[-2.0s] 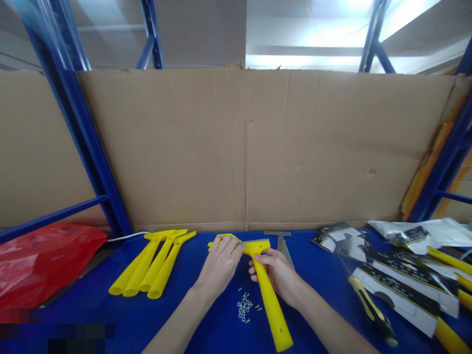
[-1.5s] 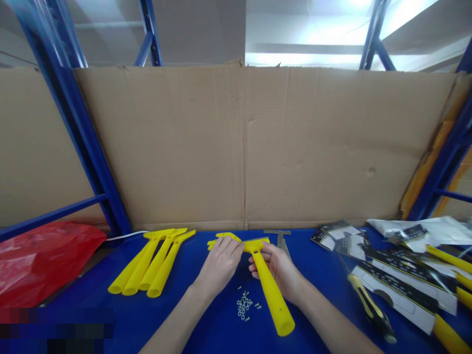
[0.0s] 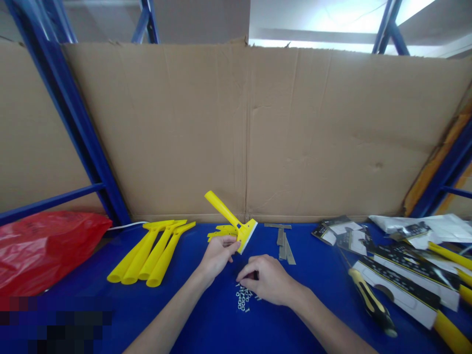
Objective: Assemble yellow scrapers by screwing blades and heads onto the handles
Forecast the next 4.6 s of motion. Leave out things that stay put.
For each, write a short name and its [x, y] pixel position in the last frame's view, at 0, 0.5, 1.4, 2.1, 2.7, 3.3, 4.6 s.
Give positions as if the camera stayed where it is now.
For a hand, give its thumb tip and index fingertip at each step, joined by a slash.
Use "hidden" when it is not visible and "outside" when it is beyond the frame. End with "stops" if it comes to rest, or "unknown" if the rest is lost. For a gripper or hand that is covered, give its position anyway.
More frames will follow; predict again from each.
yellow scraper with blade: [234, 220] [236, 220] [237, 221] [245, 222] [244, 224] [240, 222] [235, 218]
yellow and black screwdriver: [366, 292] [366, 292] [366, 292] [366, 292] [366, 292] [366, 292] [302, 228]
left hand: [241, 242]/[243, 244] [242, 243]/[244, 245] [246, 245]/[247, 247] [254, 249]/[255, 252] [255, 250]/[256, 253] [249, 249]/[250, 251] [245, 244]/[246, 245]
right hand: [244, 279]/[234, 282] [240, 282]/[235, 283] [244, 257]/[242, 261] [248, 242]/[248, 249] [253, 245]/[251, 251] [260, 236]/[259, 241] [298, 229]/[307, 230]

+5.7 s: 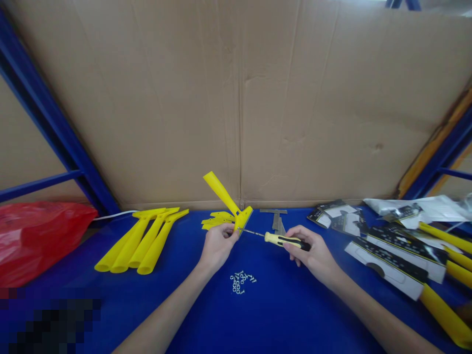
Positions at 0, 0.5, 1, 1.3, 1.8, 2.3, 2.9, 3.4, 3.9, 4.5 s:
right hand: [282, 241]/[287, 239] [282, 243]/[285, 242] [283, 242]/[282, 240] [285, 242]/[281, 241] [285, 244]/[280, 238] [286, 246]/[283, 227] [285, 243]/[281, 228] [283, 243]/[278, 231] [287, 250]/[281, 231] [285, 249]/[283, 224]

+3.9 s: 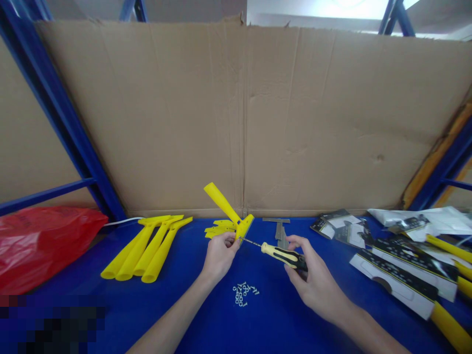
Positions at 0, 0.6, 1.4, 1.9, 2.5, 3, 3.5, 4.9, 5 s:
right hand: [290, 261]/[285, 242] [288, 260]/[286, 234] [288, 260]/[284, 236] [285, 254]/[281, 239] [286, 260]/[281, 241] [284, 258]/[283, 237] [283, 253]/[283, 236] [282, 265]/[285, 236] [281, 262]/[284, 237]

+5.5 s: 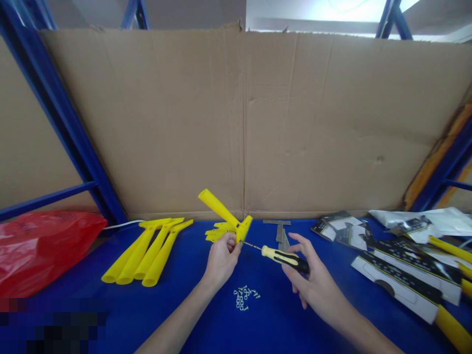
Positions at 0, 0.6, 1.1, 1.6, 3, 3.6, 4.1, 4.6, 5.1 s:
yellow and black screwdriver: [279, 257] [279, 258] [279, 255] [279, 255] [279, 259] [279, 258] [277, 268] [281, 249] [281, 252]
right hand: [283, 260]/[288, 235] [285, 253]/[286, 236] [284, 256]/[287, 235] [285, 263]/[292, 231] [288, 249]/[284, 238] [285, 262]/[288, 235] [282, 257]/[288, 235] [289, 248]/[292, 236] [287, 254]/[288, 238]

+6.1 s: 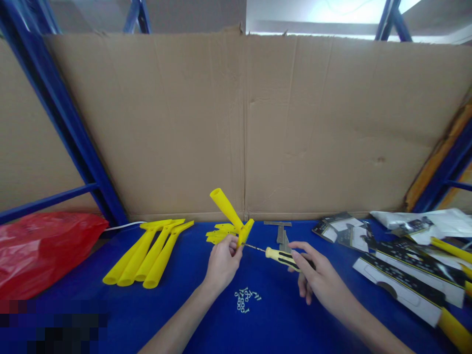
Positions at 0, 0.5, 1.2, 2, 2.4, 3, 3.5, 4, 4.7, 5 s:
yellow scraper with blade: [234, 217] [232, 218] [237, 216] [211, 219] [263, 249] [274, 244] [275, 250] [273, 250] stops
left hand: [242, 246]/[242, 246] [242, 247]/[243, 247] [242, 246]/[243, 247] [233, 237]/[231, 238] [231, 238]/[235, 237] [237, 241]/[237, 242] [237, 242]/[237, 242] [242, 243]/[238, 243] [233, 294]/[239, 291] [233, 290]/[236, 288]
right hand: [291, 250]/[286, 247] [290, 258]/[286, 245] [293, 250]/[284, 254] [289, 260]/[282, 254] [299, 264]/[292, 257] [311, 231]/[288, 244] [293, 259]/[279, 249] [292, 255]/[279, 247] [289, 263]/[278, 246] [288, 264]/[278, 247]

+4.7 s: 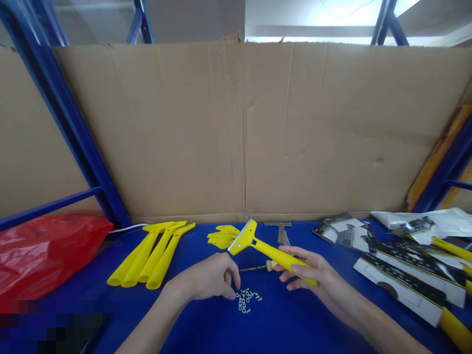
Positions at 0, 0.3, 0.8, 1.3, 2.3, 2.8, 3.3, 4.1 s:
yellow scraper with blade: [270, 252] [270, 251] [270, 252] [269, 254] [264, 262] stops
left hand: [234, 294]/[241, 292] [234, 291]/[238, 289] [238, 294]/[240, 294] [243, 254]/[243, 258] [239, 236]/[237, 233] [240, 238]/[238, 234] [243, 237]/[238, 237] [243, 235]/[237, 233]
right hand: [289, 263]/[278, 247] [289, 264]/[279, 247] [289, 264]/[278, 248] [288, 267]/[277, 249] [286, 277]/[272, 254] stops

